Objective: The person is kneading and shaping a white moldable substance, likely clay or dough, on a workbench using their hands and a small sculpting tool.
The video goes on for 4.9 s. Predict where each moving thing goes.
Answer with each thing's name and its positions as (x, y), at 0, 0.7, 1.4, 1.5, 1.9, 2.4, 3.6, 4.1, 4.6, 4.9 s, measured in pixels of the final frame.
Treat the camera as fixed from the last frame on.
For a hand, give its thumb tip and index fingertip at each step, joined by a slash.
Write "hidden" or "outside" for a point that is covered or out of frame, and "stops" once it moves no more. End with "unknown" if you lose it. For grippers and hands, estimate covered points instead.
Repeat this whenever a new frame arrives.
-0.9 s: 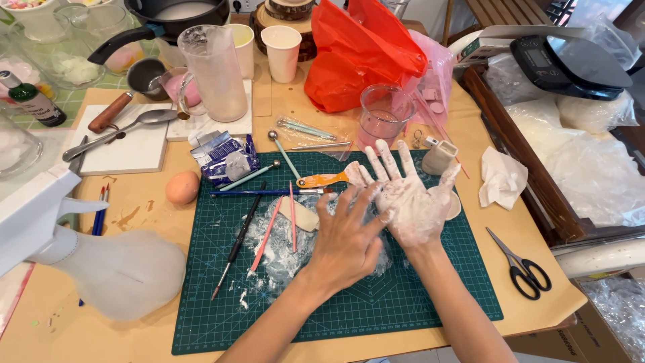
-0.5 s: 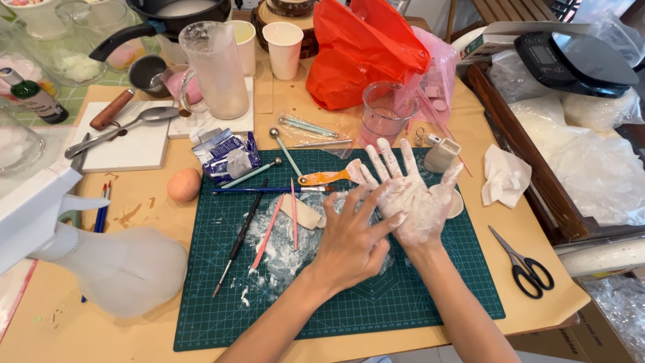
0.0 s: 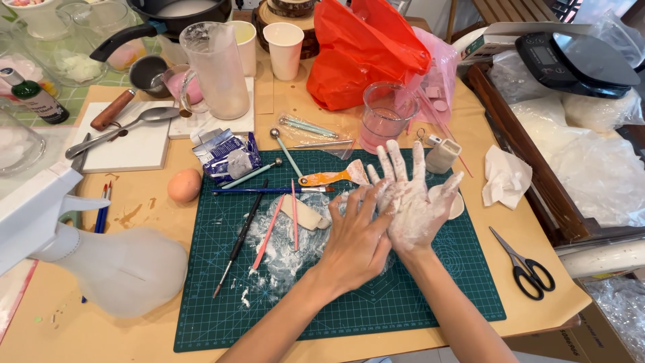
small lump of white clay: hidden hidden (355, 184) (355, 183) (353, 184) (351, 188) (360, 193) (352, 187) (348, 194) (347, 195)
left hand: (385, 239)/(395, 208) (392, 232)/(389, 215) (351, 191)/(347, 180) (351, 194)/(347, 181) (345, 190)/(339, 177) (347, 192)/(347, 179) (315, 172)/(321, 166) (333, 192)/(335, 181) (333, 199)/(331, 177) (336, 202)/(332, 178)
right hand: (465, 178)/(415, 140) (464, 178)/(418, 138) (361, 186)/(348, 184) (361, 187)/(349, 185) (362, 185)/(350, 185) (355, 194)/(344, 189) (359, 201)/(367, 187) (360, 193)/(352, 178) (354, 204)/(351, 188) (352, 205)/(348, 187)

